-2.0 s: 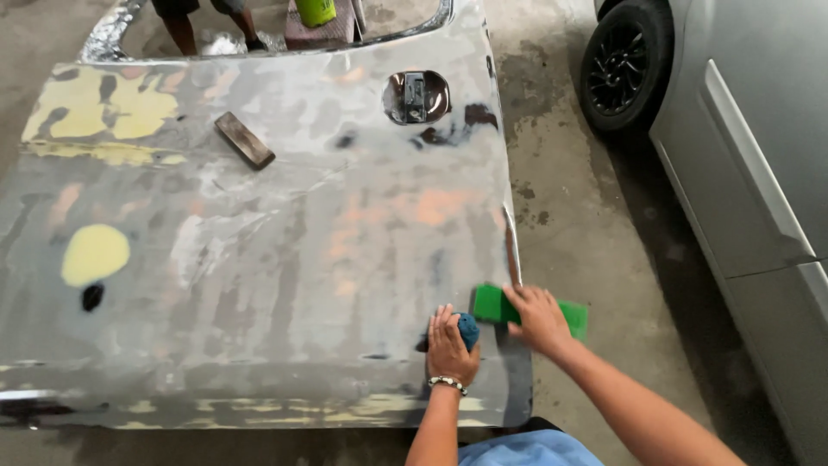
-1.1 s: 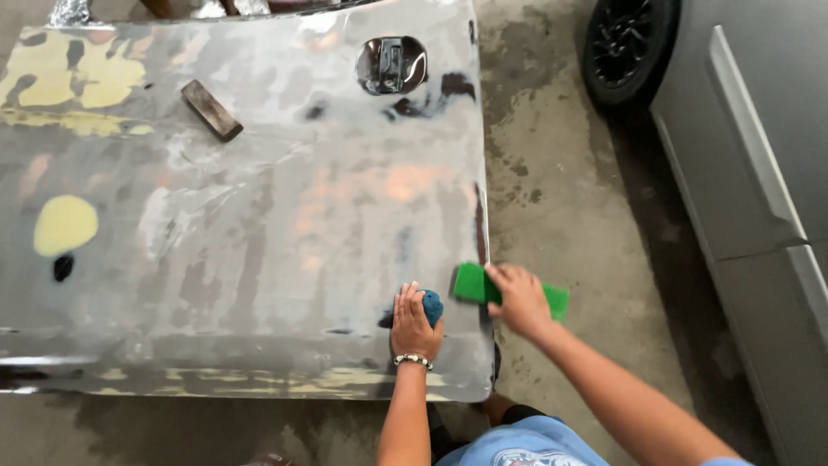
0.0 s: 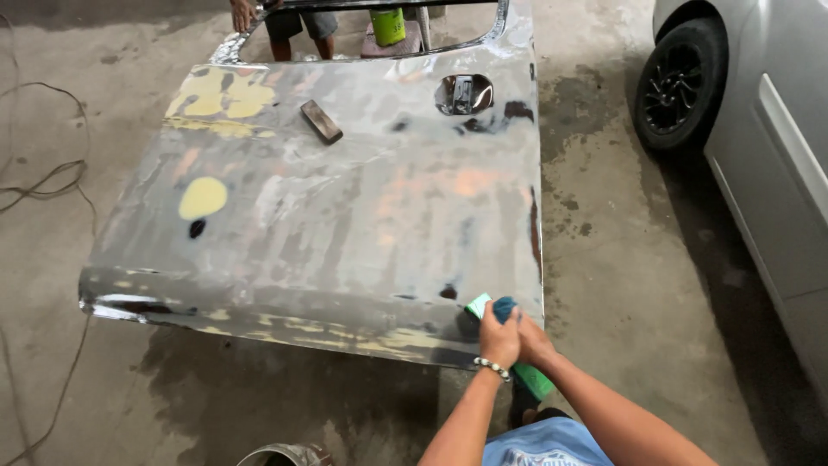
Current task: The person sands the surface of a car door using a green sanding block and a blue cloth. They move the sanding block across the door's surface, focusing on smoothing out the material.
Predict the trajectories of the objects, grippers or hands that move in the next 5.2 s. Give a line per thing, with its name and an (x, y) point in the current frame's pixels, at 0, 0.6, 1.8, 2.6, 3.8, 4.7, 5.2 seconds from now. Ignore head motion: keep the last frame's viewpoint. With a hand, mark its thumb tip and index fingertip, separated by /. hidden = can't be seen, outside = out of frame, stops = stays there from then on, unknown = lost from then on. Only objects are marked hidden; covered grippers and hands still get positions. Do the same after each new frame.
green sanding block: (510, 347) (497, 306) (533, 286) (540, 271) (460, 271) (303, 266) (299, 225)
blue cloth: (505, 311) (536, 273) (486, 291) (429, 284) (313, 277) (269, 259) (254, 258)
left hand: (517, 308)/(507, 305) (542, 261)/(536, 269) (492, 302)/(481, 282) (438, 290)/(421, 276) (317, 272)/(307, 265) (267, 258)/(263, 246) (252, 261)/(249, 244)
right hand: (499, 338)/(499, 320) (478, 291)/(493, 283) (516, 290)/(510, 257) (518, 264)/(539, 237) (438, 261)/(457, 242) (291, 267)/(298, 243) (293, 230)/(291, 207)

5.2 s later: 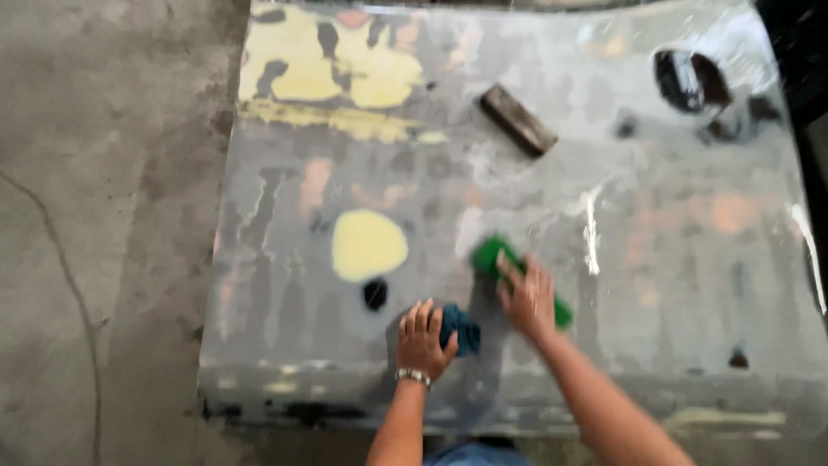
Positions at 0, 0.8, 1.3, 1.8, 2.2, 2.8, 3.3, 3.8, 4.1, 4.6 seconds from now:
green sanding block: (521, 282) (499, 276) (492, 231) (488, 224) (483, 303) (492, 332) (484, 336) (444, 316) (393, 212) (368, 256)
blue cloth: (457, 330) (458, 319) (460, 320) (461, 322) (456, 328) (441, 346) (437, 342) (357, 310) (347, 312) (334, 316)
left hand: (454, 334)/(439, 310) (456, 324)/(441, 300) (458, 325)/(440, 297) (459, 326)/(441, 303) (452, 327)/(439, 307) (443, 351)/(413, 319) (442, 352)/(422, 331) (352, 318)/(336, 286) (341, 322)/(329, 288) (335, 325)/(318, 279)
right hand: (503, 286)/(503, 256) (479, 285)/(471, 254) (476, 239)/(467, 209) (469, 227)/(467, 199) (468, 309)/(458, 280) (472, 339)/(465, 307) (465, 346)/(457, 315) (422, 324)/(413, 293) (374, 217)/(373, 190) (352, 259)/(349, 232)

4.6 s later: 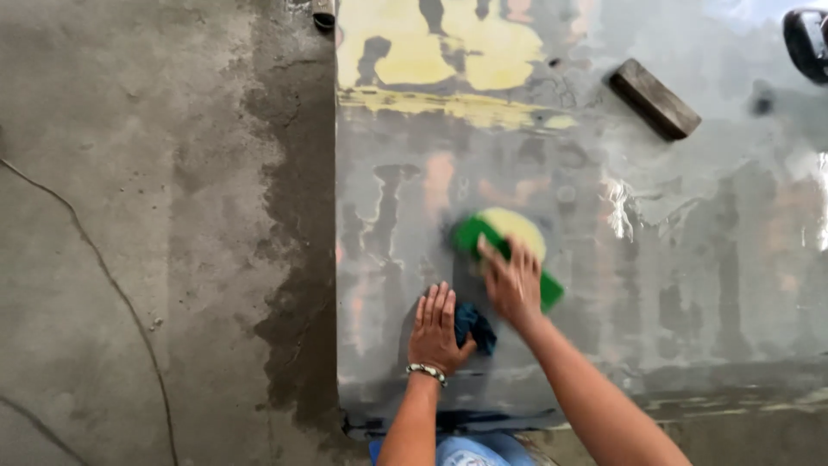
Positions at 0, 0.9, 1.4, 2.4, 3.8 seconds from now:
green sanding block: (507, 263) (507, 281) (508, 246) (547, 252) (510, 297)
right hand: (486, 266)/(483, 239) (480, 287)/(483, 258) (487, 252)/(494, 223) (520, 244)/(533, 218) (485, 300)/(487, 272)

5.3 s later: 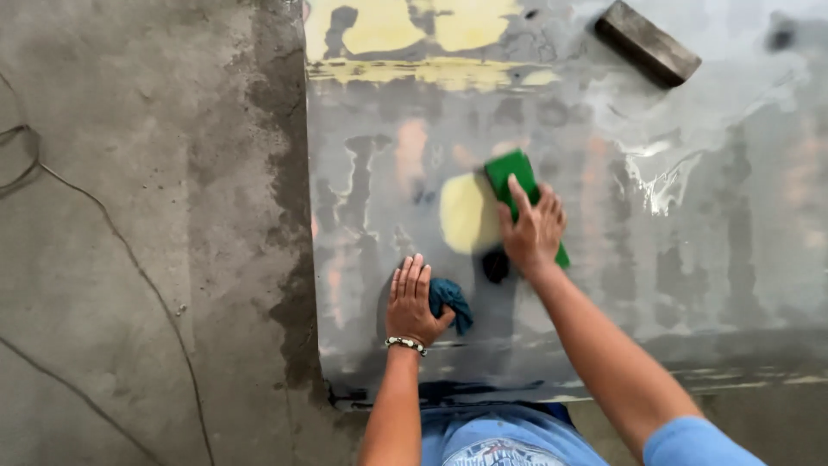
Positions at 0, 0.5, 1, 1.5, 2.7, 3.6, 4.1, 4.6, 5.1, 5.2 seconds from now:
green sanding block: (527, 212) (511, 226) (543, 240) (539, 241) (538, 237) (541, 236) (550, 247) (575, 261) stops
blue cloth: (448, 304) (449, 304) (483, 291) (515, 271) (519, 304) stops
left hand: (446, 305)/(427, 264) (444, 305)/(425, 263) (480, 297)/(460, 248) (504, 280)/(480, 202) (506, 247)/(490, 202) (498, 204)/(476, 167) (504, 237)/(503, 201) (510, 218)/(494, 178) (518, 218)/(505, 179) (530, 252)/(527, 211)
right hand: (499, 211)/(509, 181) (488, 223)/(498, 194) (521, 236)/(538, 206) (520, 237)/(539, 206) (520, 235)/(541, 207) (517, 239)/(545, 206) (533, 242)/(555, 208) (555, 260)/(580, 226) stops

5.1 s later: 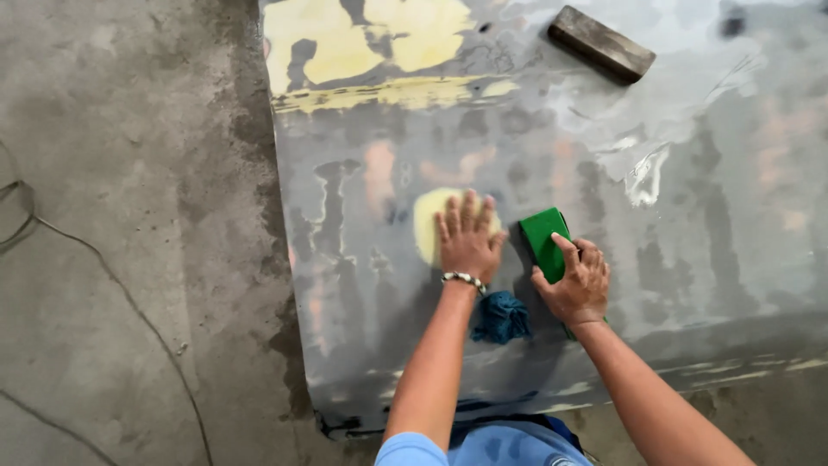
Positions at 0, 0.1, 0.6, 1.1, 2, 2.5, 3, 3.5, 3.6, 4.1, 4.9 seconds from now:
green sanding block: (555, 269) (554, 271) (556, 270) (555, 274) (460, 278) (422, 279) (487, 264) (415, 270) (405, 275) (473, 248) (424, 303)
blue cloth: (501, 317) (501, 317) (501, 317) (501, 317) (375, 344) (353, 342) (354, 347) (351, 342) stops
left hand: (495, 231)/(478, 194) (511, 263)/(502, 223) (457, 280)/(424, 244) (439, 311)/(430, 275) (389, 350)/(374, 327) (367, 348)/(352, 316) (369, 346)/(350, 305) (369, 344)/(342, 298) (372, 342)/(344, 296) (373, 342)/(347, 294) (365, 349)/(347, 297)
right hand: (537, 271)/(556, 236) (536, 271)/(556, 237) (536, 272)/(556, 237) (536, 272)/(555, 239) (436, 290)/(442, 256) (399, 290)/(409, 259) (467, 245)/(503, 230) (421, 269)/(390, 256) (399, 275)/(401, 246) (449, 235)/(476, 207) (395, 307)/(411, 275)

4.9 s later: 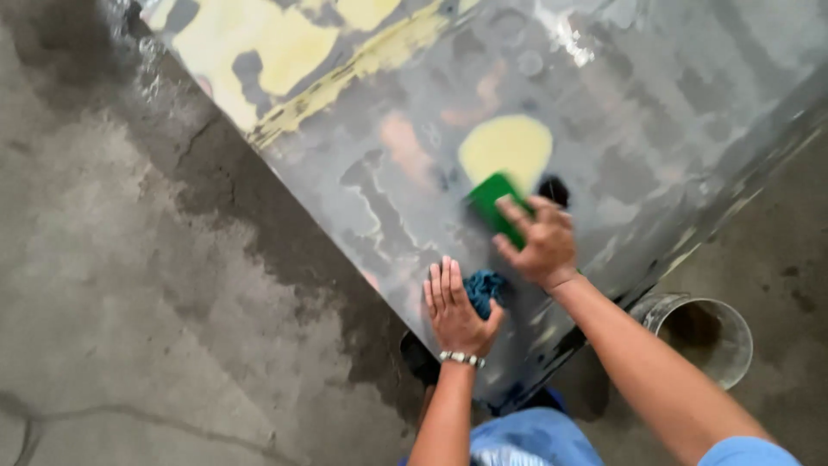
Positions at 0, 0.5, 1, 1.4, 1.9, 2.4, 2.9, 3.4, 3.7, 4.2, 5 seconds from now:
green sanding block: (517, 229) (551, 206) (549, 183) (469, 246) stops
blue cloth: (483, 293) (452, 273) (451, 270) (449, 270) (450, 263) stops
left hand: (493, 300)/(449, 262) (458, 268)/(427, 229) (457, 267)/(426, 227) (462, 266)/(442, 223) stops
right hand: (494, 247)/(495, 207) (528, 202)/(549, 165) (525, 173)/(554, 140) (464, 239)/(470, 209) (511, 182)/(551, 186) (514, 173)/(546, 188) (521, 172)/(545, 190) (532, 168)/(547, 180) (498, 206)/(496, 182) (498, 201)/(500, 171) (485, 178)/(486, 147)

